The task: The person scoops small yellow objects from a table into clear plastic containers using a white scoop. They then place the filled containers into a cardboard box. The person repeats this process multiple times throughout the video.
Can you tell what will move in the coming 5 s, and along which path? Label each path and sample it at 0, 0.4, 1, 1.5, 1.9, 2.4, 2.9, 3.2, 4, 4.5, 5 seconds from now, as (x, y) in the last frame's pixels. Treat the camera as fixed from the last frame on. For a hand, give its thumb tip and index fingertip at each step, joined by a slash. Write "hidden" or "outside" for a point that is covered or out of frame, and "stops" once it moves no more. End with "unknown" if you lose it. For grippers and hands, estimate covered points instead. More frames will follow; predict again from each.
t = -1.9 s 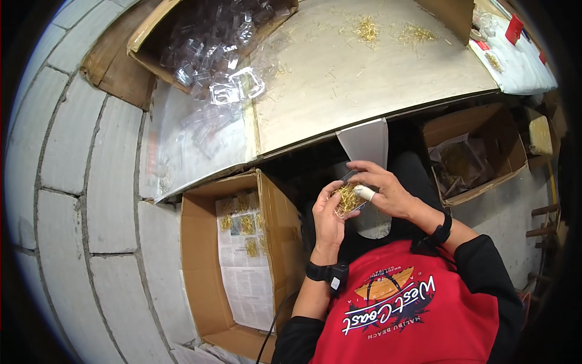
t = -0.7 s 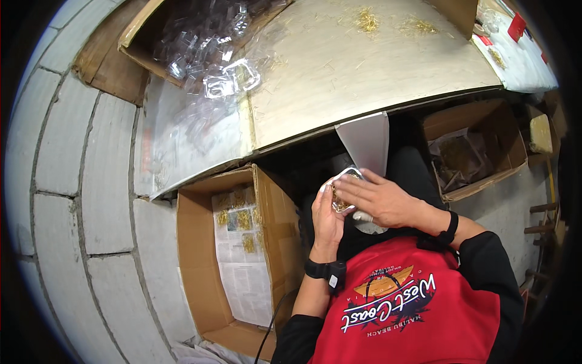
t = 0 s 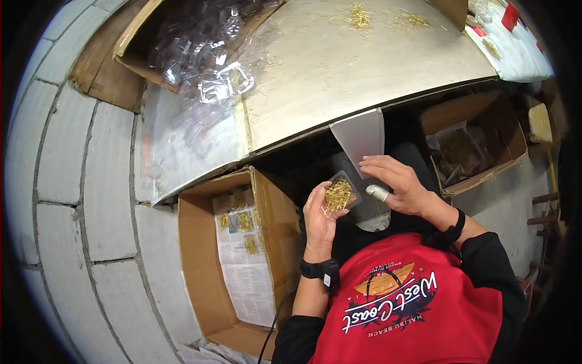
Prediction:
clear plastic container: (339, 195) (343, 192) (347, 196) (336, 199) (369, 188) (375, 187) (362, 197) (347, 192) (216, 257) (234, 239) (232, 235)
left hand: (318, 189)/(330, 183) (339, 203)/(335, 179) (344, 201)/(344, 182) (321, 196)/(332, 193) (355, 175)/(366, 176) (356, 172)/(370, 172) (350, 186)/(358, 184) (326, 177)/(340, 173) (214, 252)/(221, 248) (238, 242)/(236, 239) (225, 238)/(218, 236)
right hand: (372, 190)/(365, 169) (360, 211)/(351, 199) (355, 205)/(352, 197) (329, 71)/(330, 55) (352, 77)/(345, 67) (385, 172)/(372, 158) (383, 194)/(370, 177) (366, 205)/(347, 183) (377, 177)/(358, 165) (374, 194)/(364, 184) (371, 162)/(363, 151)

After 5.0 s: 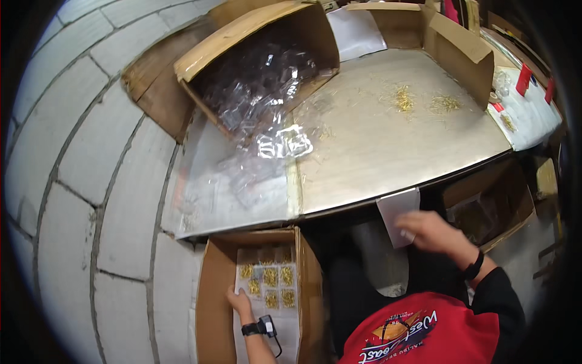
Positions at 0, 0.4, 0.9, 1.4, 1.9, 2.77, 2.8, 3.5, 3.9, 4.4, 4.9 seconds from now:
clear plastic container: hidden hidden (294, 127) (344, 196) (336, 199) (358, 210) (357, 210) (320, 191) (318, 197) stops
clear plastic container: hidden hidden hidden (345, 193) (338, 196) (361, 203) (361, 202) (329, 161) (326, 137) stops
pile of gold pins: (403, 99) (405, 105) (403, 119) (402, 89) (396, 121) (396, 121) (396, 121) (396, 121) (385, 112) (392, 96) (393, 138)
left hand: (241, 288)/(234, 284) (282, 169)/(277, 168) (292, 132)/(287, 134) (328, 191)/(334, 189) (312, 191)/(329, 187) (330, 196)/(354, 190) (329, 196)/(353, 190) (298, 178)/(314, 179) (310, 192)/(312, 189) stops
right hand: (405, 235)/(400, 225) (408, 99)/(403, 88) (400, 111)/(398, 107) (401, 76)/(400, 77) (374, 112)/(373, 97) (371, 190)/(366, 183) (370, 190)/(368, 183) (332, 166)/(332, 158) (383, 110)/(382, 105) (394, 61)/(393, 60) (392, 103)/(395, 95)

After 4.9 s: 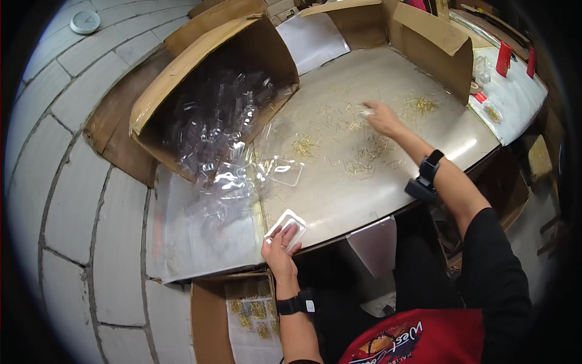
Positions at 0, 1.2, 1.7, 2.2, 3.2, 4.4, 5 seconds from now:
clear plastic container: (286, 230) (387, 275) (383, 285) (383, 283) (380, 290) (375, 288) (373, 287)
pile of gold pins: (366, 153) (384, 265) (385, 287) (385, 282) (377, 288) (372, 283) (368, 282)
left hand: (277, 232)/(279, 227) (370, 265)/(386, 263) (374, 275)/(379, 272) (374, 266)/(379, 263) (371, 279)/(379, 279) (363, 279)/(371, 274) (362, 277)/(369, 272)
right hand: (359, 114)/(362, 104) (401, 240)/(389, 233) (354, 111)/(356, 99) (371, 186)/(363, 170) (405, 277)/(398, 269) (393, 289)/(387, 272) (387, 286)/(376, 279)

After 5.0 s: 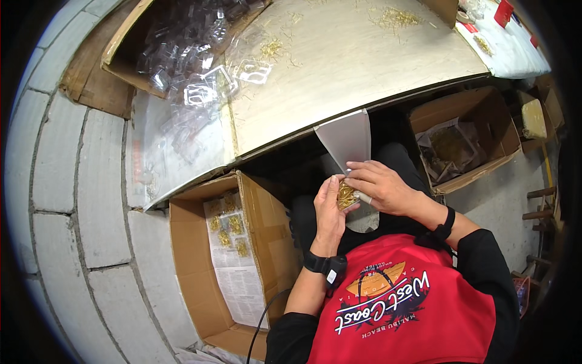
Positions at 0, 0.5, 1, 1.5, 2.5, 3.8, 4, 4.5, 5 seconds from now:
clear plastic container: (347, 192) (342, 190) (344, 186) (339, 190) (347, 196) (338, 197) (330, 197) (172, 245) (209, 248)
pile of gold pins: (346, 194) (340, 193) (346, 183) (339, 191) (345, 195) (339, 196) (331, 196) (197, 224) (223, 243)
left hand: (335, 180)/(343, 177) (322, 179)/(336, 173) (320, 181)/(336, 174) (316, 183)/(332, 178) (331, 183)/(344, 179) (321, 184)/(334, 178) (313, 182)/(330, 176) (181, 226)/(189, 217) (213, 249)/(214, 245)
right hand: (363, 193)/(350, 182) (357, 204)/(341, 180) (353, 212)/(333, 192) (376, 175)/(369, 160) (352, 207)/(350, 199) (356, 211)/(341, 183) (352, 214)/(333, 188) (337, 187)/(314, 172) (356, 196)/(346, 187)

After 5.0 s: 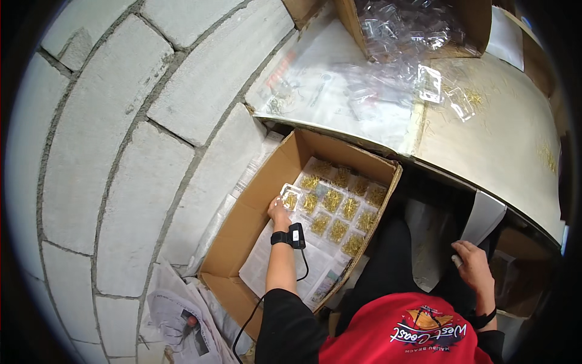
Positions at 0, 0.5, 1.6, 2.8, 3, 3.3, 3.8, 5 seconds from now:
clear plastic container: (460, 104) (460, 104) (455, 116) (450, 255) (448, 253) (445, 256) (452, 254) (452, 252)
small pile of gold pins: (473, 97) (473, 97) (502, 158) (457, 248) (452, 253) (446, 258) (457, 256) (458, 254)
left hand: (277, 197)/(280, 195) (271, 204)/(274, 204) (446, 106)/(443, 102) (447, 235)/(453, 240) (444, 234)/(450, 240) (439, 237)/(444, 245) (445, 235)/(451, 239) (445, 239)/(449, 236)
right hand: (456, 260)/(456, 247) (456, 253)/(454, 239) (500, 152)/(497, 136) (493, 241)/(494, 228) (481, 257)/(481, 244) (448, 267)/(446, 253) (462, 261)/(466, 243) (467, 247)/(467, 250)

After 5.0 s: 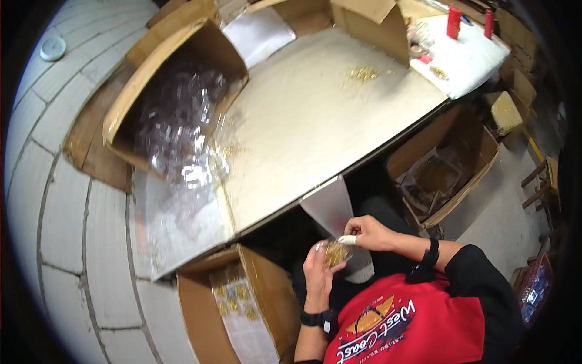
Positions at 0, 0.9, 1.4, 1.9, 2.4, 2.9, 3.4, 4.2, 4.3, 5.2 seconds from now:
clear plastic container: (335, 252) (316, 260) (346, 251) (352, 243) (354, 242) (352, 243) (339, 251) (336, 240) (336, 240) (324, 249)
small pile of gold pins: (335, 253) (317, 261) (344, 251) (351, 244) (354, 242) (352, 243) (338, 253) (330, 245) (330, 246) (325, 249)
left hand: (321, 249)/(326, 241) (300, 261)/(309, 258) (326, 244)/(338, 239) (334, 231)/(346, 226) (335, 233)/(347, 230) (341, 237)/(347, 233) (324, 241)/(336, 237) (322, 246)/(328, 229) (323, 247)/(329, 230) (314, 253)/(315, 241)
right hand: (343, 235)/(348, 234) (257, 119)/(258, 103) (321, 134)/(311, 119) (341, 217)/(330, 199) (323, 196)/(311, 184) (374, 229)/(359, 221) (354, 250)/(338, 241) (352, 257)/(334, 243) (352, 258)/(333, 245) (353, 233)/(344, 222)

